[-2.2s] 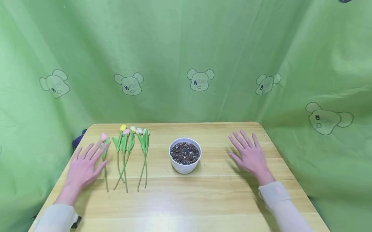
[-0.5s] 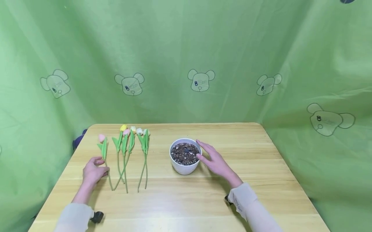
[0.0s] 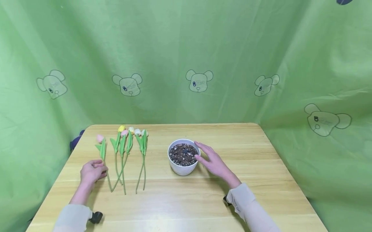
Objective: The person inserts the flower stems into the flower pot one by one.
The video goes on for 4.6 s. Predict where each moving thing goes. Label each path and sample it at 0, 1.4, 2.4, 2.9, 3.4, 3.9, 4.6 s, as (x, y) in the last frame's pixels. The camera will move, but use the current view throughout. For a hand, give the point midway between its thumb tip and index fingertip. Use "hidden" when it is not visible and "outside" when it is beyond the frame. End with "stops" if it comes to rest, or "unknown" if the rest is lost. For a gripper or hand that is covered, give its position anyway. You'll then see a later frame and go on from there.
pink tulip: (103, 160) (104, 157) (121, 147) (140, 140) (157, 129) (169, 121) (179, 120)
left hand: (115, 164) (115, 162) (132, 152) (149, 145) (168, 137) (180, 129) (191, 128)

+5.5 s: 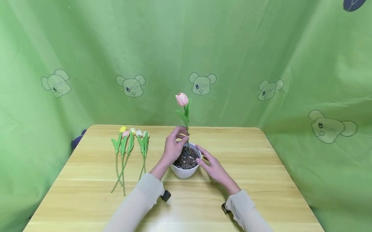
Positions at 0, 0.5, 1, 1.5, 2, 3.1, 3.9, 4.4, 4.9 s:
left hand: (197, 133) (198, 135) (199, 136) (199, 137) (199, 137) (201, 140) (199, 138) stops

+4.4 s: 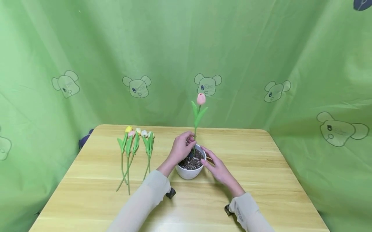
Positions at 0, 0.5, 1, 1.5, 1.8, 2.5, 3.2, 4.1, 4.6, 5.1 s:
yellow tulip: (123, 154) (123, 154) (123, 154) (123, 154) (123, 154) (123, 154) (122, 154) (122, 148) (130, 145) (142, 138)
left hand: (204, 139) (203, 137) (185, 135) (153, 146) (136, 154) (131, 161) (132, 161) (132, 157) (141, 155) (154, 148)

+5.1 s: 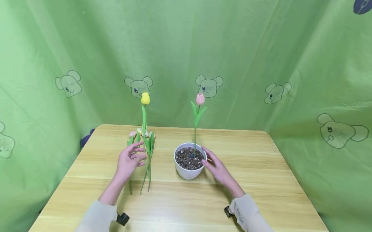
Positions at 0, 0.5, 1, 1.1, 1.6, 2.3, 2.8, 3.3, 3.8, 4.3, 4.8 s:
yellow tulip: (144, 137) (164, 127) (179, 120) (181, 118) (186, 119) (187, 122) (188, 124) (190, 126) (192, 127) (191, 127) (184, 127)
left hand: (155, 148) (173, 139) (189, 132) (190, 131) (195, 130) (196, 132) (196, 132) (198, 135) (199, 138) (199, 134) (195, 135)

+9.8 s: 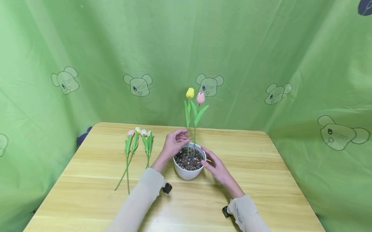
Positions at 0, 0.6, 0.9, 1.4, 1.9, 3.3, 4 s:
left hand: (198, 136) (198, 138) (198, 137) (197, 137) (193, 134) (136, 155) (135, 156)

